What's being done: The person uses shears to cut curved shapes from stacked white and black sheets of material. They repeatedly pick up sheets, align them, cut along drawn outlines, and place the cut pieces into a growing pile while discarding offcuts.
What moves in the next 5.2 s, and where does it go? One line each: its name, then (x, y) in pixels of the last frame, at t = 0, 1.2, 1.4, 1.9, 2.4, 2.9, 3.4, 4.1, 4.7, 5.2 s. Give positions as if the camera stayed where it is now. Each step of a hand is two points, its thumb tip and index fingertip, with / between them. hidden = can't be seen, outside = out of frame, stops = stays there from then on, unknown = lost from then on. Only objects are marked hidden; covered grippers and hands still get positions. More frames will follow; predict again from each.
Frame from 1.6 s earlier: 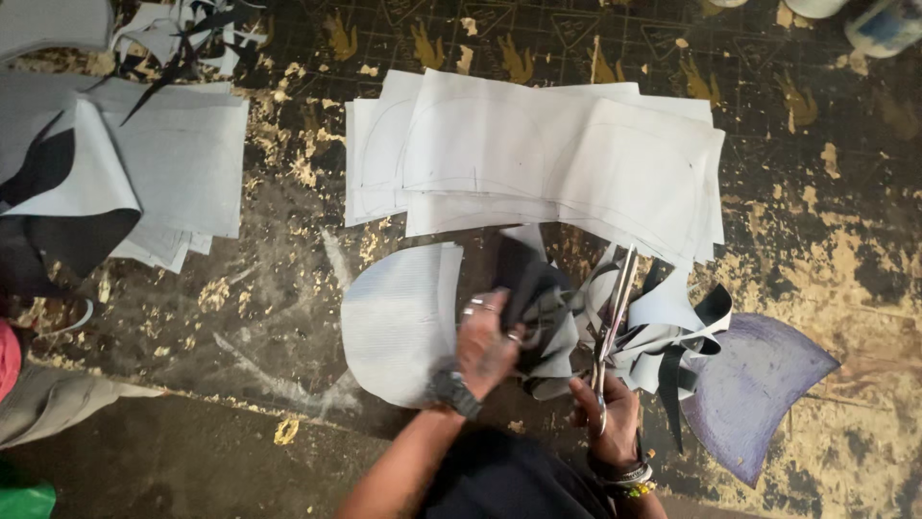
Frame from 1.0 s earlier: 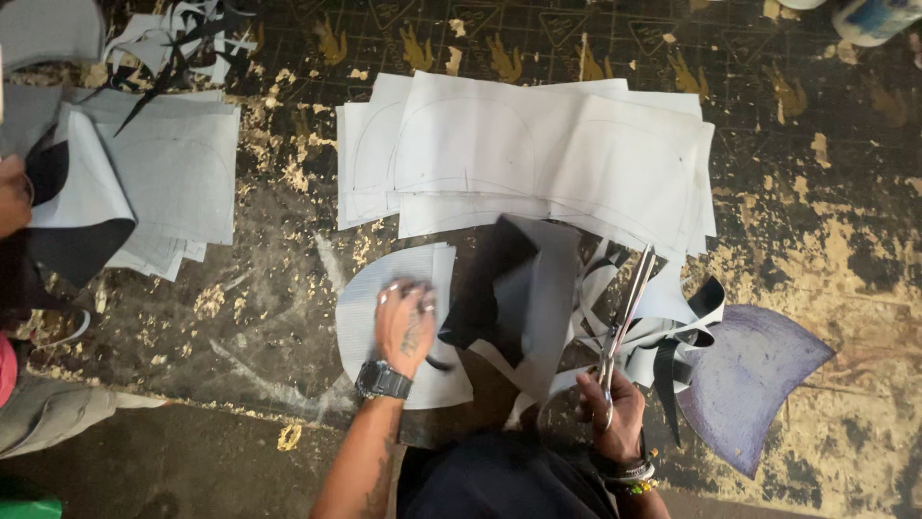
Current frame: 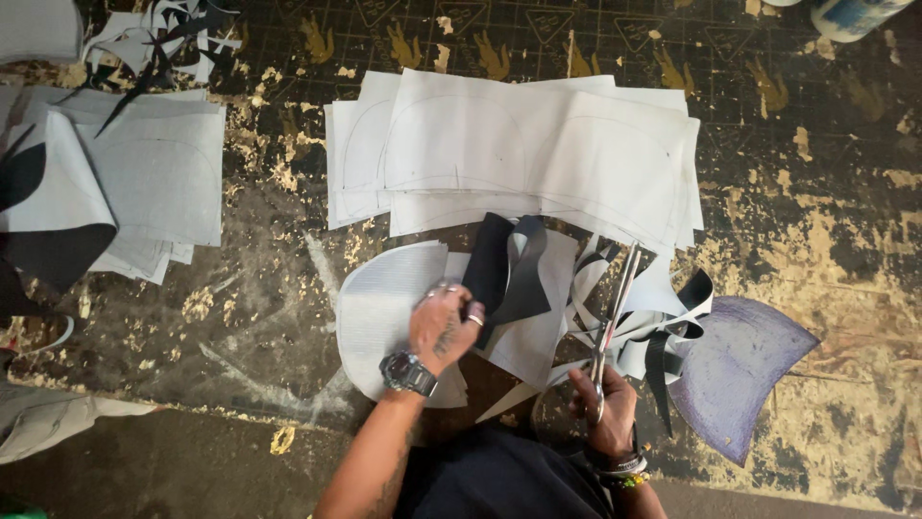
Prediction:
metal shears: (606, 336) (546, 349) (550, 349) (557, 344) (526, 364) (510, 368) (510, 362) (518, 356) (543, 348) (586, 346)
white and black sheet cut into a curved piece: (516, 296) (470, 277) (465, 277) (454, 289) (407, 300) (406, 313) (407, 313) (420, 325) (461, 315) (514, 281)
left hand: (477, 306)/(467, 301) (444, 288)/(444, 291) (433, 279)/(437, 275) (466, 305)/(486, 302) (465, 312)/(464, 301) (460, 329)/(472, 319) (463, 329)/(473, 308) (480, 353)/(501, 332) (488, 395)/(496, 352) (389, 369)/(420, 349)
right hand: (574, 372)/(575, 379) (536, 390)/(542, 397) (538, 389)/(544, 396) (543, 386)/(545, 391) (528, 428)/(526, 415) (513, 433)/(508, 408) (499, 414)/(515, 410) (497, 409)/(526, 409) (518, 400)/(525, 391) (561, 397)/(567, 378)

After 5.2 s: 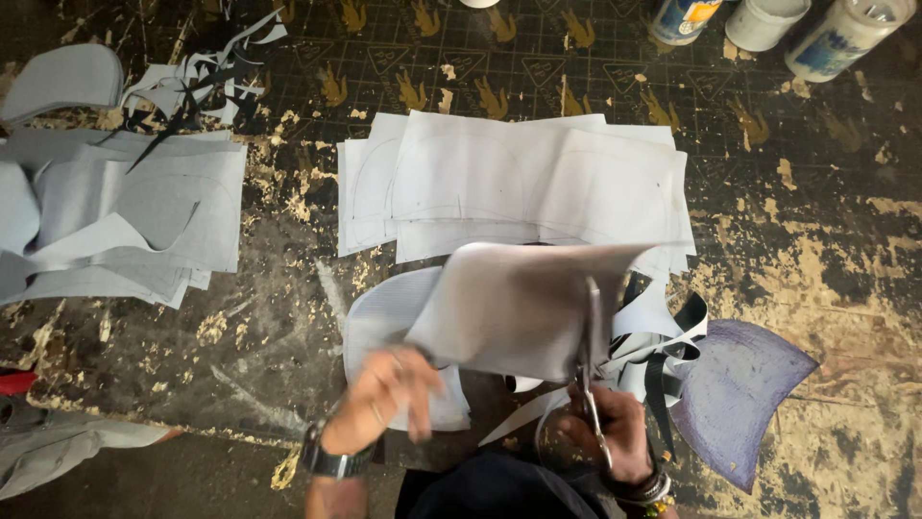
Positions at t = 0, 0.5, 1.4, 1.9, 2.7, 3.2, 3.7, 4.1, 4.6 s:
metal shears: (586, 372) (531, 439) (550, 402) (556, 394) (536, 410) (530, 408) (524, 402) (536, 391) (606, 362)
white and black sheet cut into a curved piece: (516, 310) (536, 369) (463, 295) (474, 308) (496, 366) (475, 377) (470, 364) (492, 384) (432, 310)
left hand: (399, 390)/(429, 373) (457, 329)/(518, 344) (475, 349)/(471, 338) (488, 366)/(484, 356) (427, 371)/(411, 317) (473, 364)/(463, 317) (477, 364)/(462, 310) (499, 383)/(490, 326) (377, 271)/(343, 246)
right hand: (565, 422)/(570, 404) (541, 494)/(550, 449) (522, 451)/(527, 445) (526, 447)/(522, 438) (552, 483)/(522, 453) (538, 464)/(523, 458) (510, 460)/(522, 461) (534, 451)/(517, 418) (585, 405)/(573, 398)

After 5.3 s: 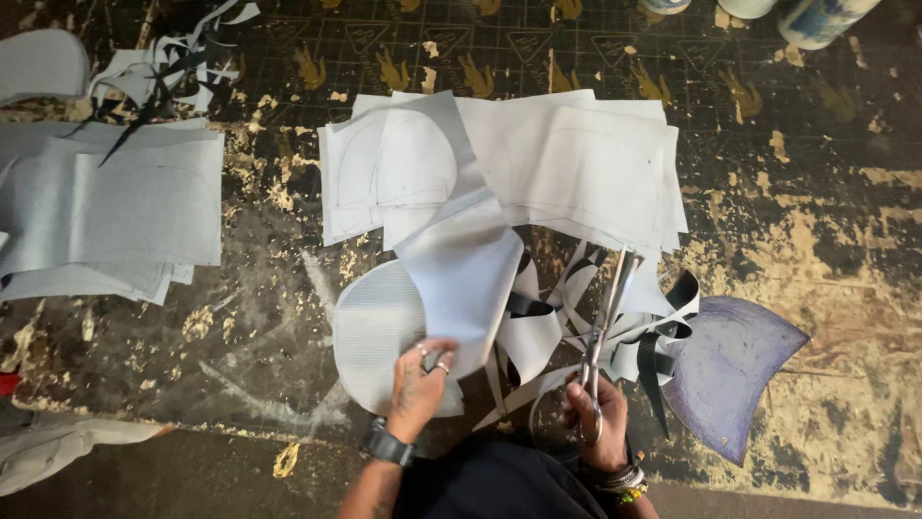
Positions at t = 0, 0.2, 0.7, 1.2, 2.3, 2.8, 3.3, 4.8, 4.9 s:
metal shears: (596, 343) (585, 345) (538, 386) (538, 365) (540, 352) (533, 356) (540, 350) (542, 368) (542, 367)
white and black sheet cut into a curved piece: (461, 274) (474, 294) (491, 260) (493, 265) (492, 271) (484, 277) (491, 253) (451, 293) (451, 289)
left hand: (452, 356)/(450, 335) (478, 369)/(494, 351) (502, 291)/(485, 249) (509, 309)/(477, 260) (514, 323)/(477, 271) (472, 311)/(468, 285) (478, 323)/(443, 273) (434, 338)/(402, 270) (437, 342)/(406, 271)
right hand: (572, 385)/(566, 386) (561, 393)/(558, 390) (538, 456)/(535, 433) (527, 427)/(519, 386) (512, 393)/(522, 387) (510, 400)/(515, 399) (512, 391)/(521, 385) (522, 415)/(533, 422) (523, 415)/(534, 419)

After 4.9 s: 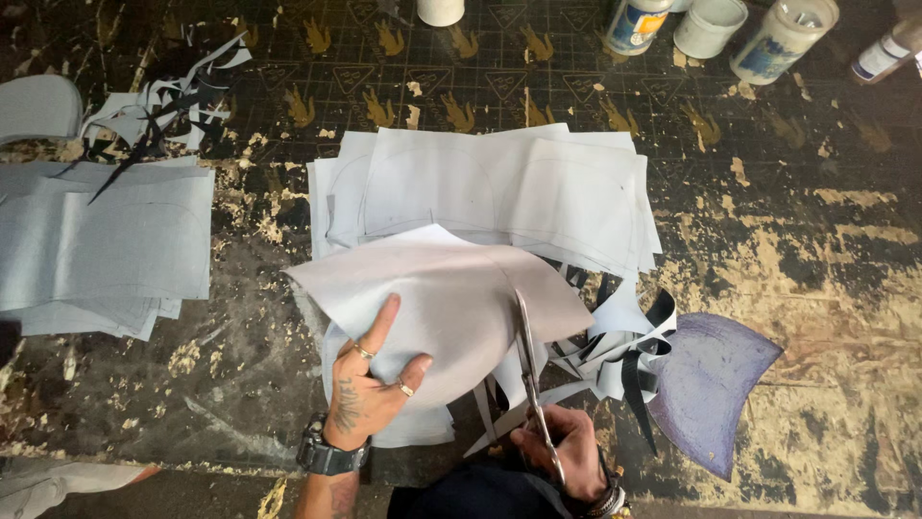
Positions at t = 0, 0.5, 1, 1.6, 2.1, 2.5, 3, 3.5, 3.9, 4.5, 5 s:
metal shears: (530, 385) (530, 378) (528, 392) (524, 391) (530, 398) (527, 398) (524, 404) (522, 409) (523, 409) (514, 411) (513, 416)
white and black sheet cut into a curved piece: (439, 310) (445, 319) (445, 324) (443, 328) (444, 329) (435, 346) (438, 359) (441, 378) (444, 377) (447, 396) (450, 405)
left hand: (427, 363)/(395, 294) (424, 372)/(410, 299) (413, 359)/(400, 301) (418, 374)/(409, 300) (416, 361)/(414, 319) (411, 375)/(410, 305) (409, 388)/(437, 318) (412, 404)/(449, 343) (428, 391)/(445, 326) (425, 414)/(468, 360) (429, 422)/(474, 365)
right hand: (514, 434)/(525, 438) (514, 434)/(516, 428) (513, 448)/(524, 447) (511, 447)/(525, 448) (524, 455)/(526, 447) (521, 453)/(528, 449) (519, 458)/(536, 457) (521, 458)/(530, 454) (525, 461)/(532, 450) (514, 468)/(526, 455) (510, 480)/(524, 458)

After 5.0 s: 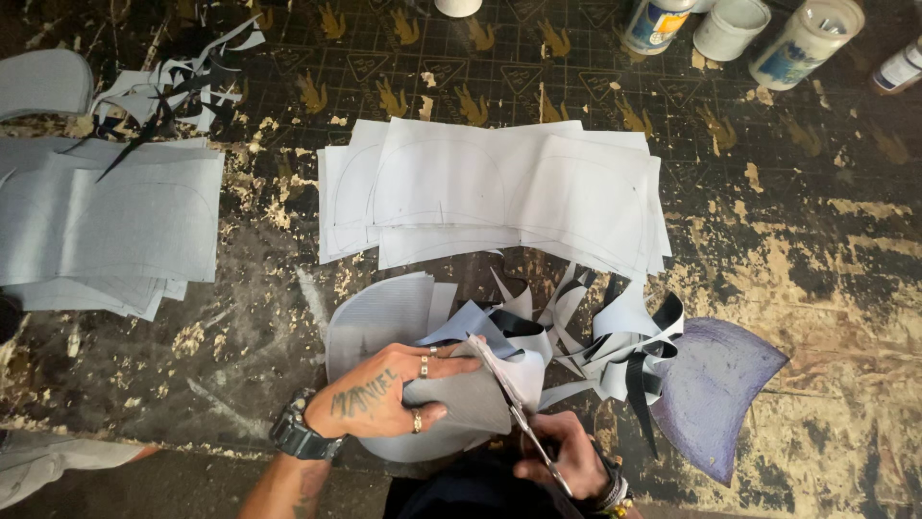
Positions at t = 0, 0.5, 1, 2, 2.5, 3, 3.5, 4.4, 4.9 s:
metal shears: (519, 409) (517, 403) (585, 370) (565, 372) (602, 371) (743, 379) (616, 356) (571, 360) (545, 381)
white and black sheet cut into a curved piece: (458, 396) (457, 401) (349, 316) (406, 334) stops
white and black sheet with drawn outlines: (519, 189) (519, 189) (519, 189) (519, 189) (519, 189) (519, 189) (519, 189) (515, 186) (497, 247)
bunch of white and black offcuts: (608, 337) (608, 337) (608, 337) (608, 337) (577, 343) (651, 342) (623, 338) stops
left hand: (436, 413)/(484, 358) (438, 418)/(487, 366) (295, 325)/(245, 302) (441, 415)/(474, 464) (478, 379)/(487, 309) (588, 377)/(609, 325) (380, 251)/(367, 245) (388, 250)/(381, 251) (407, 372)/(410, 334)
right hand: (514, 473)/(528, 452) (513, 454)/(526, 449) (555, 414)/(557, 411) (548, 416)/(553, 422) (578, 411)/(583, 422) (690, 395)/(686, 405) (599, 384)/(601, 397) (556, 396)/(560, 410) (538, 418)/(541, 428)

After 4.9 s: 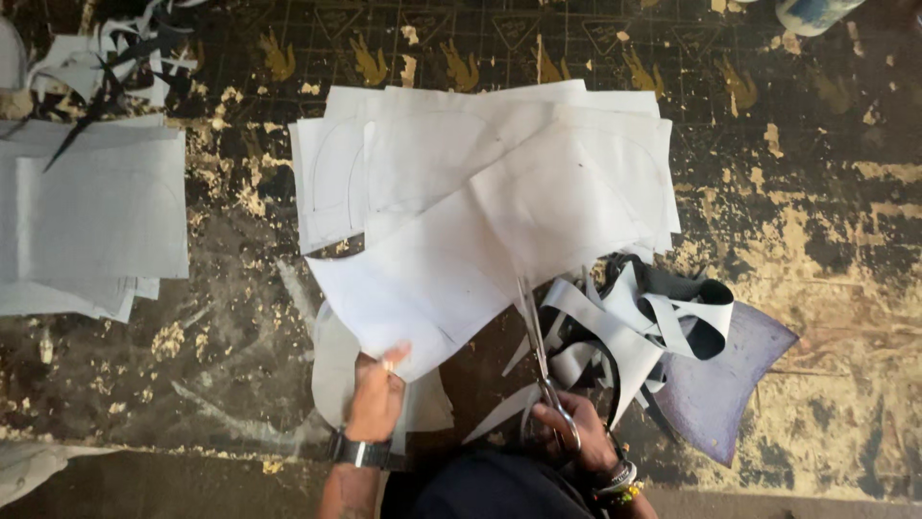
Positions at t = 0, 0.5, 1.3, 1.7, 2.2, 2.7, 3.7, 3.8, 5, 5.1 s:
metal shears: (545, 368) (543, 386) (521, 416) (510, 392) (499, 387) (506, 388) (501, 375) (502, 378) (487, 392) (486, 384)
white and black sheet with drawn outlines: (490, 245) (459, 265) (459, 260) (446, 278) (436, 279) (436, 280) (444, 295) (446, 295) (422, 331) (398, 323)
left hand: (398, 366)/(399, 326) (344, 311)/(358, 301) (399, 289)/(409, 281) (392, 292)/(395, 277) (392, 297)/(393, 286) (401, 300)/(393, 294) (440, 328)/(442, 330) (441, 329)/(444, 329) (429, 340)/(413, 320) (407, 332)/(389, 308)
right hand: (536, 407)/(539, 414) (538, 427)/(541, 435) (555, 470)/(556, 473) (525, 449)/(523, 440) (513, 446)/(518, 436) (510, 446)/(519, 438) (498, 430)/(506, 422) (499, 428)/(507, 421) (505, 467)/(472, 403) (512, 452)/(454, 407)

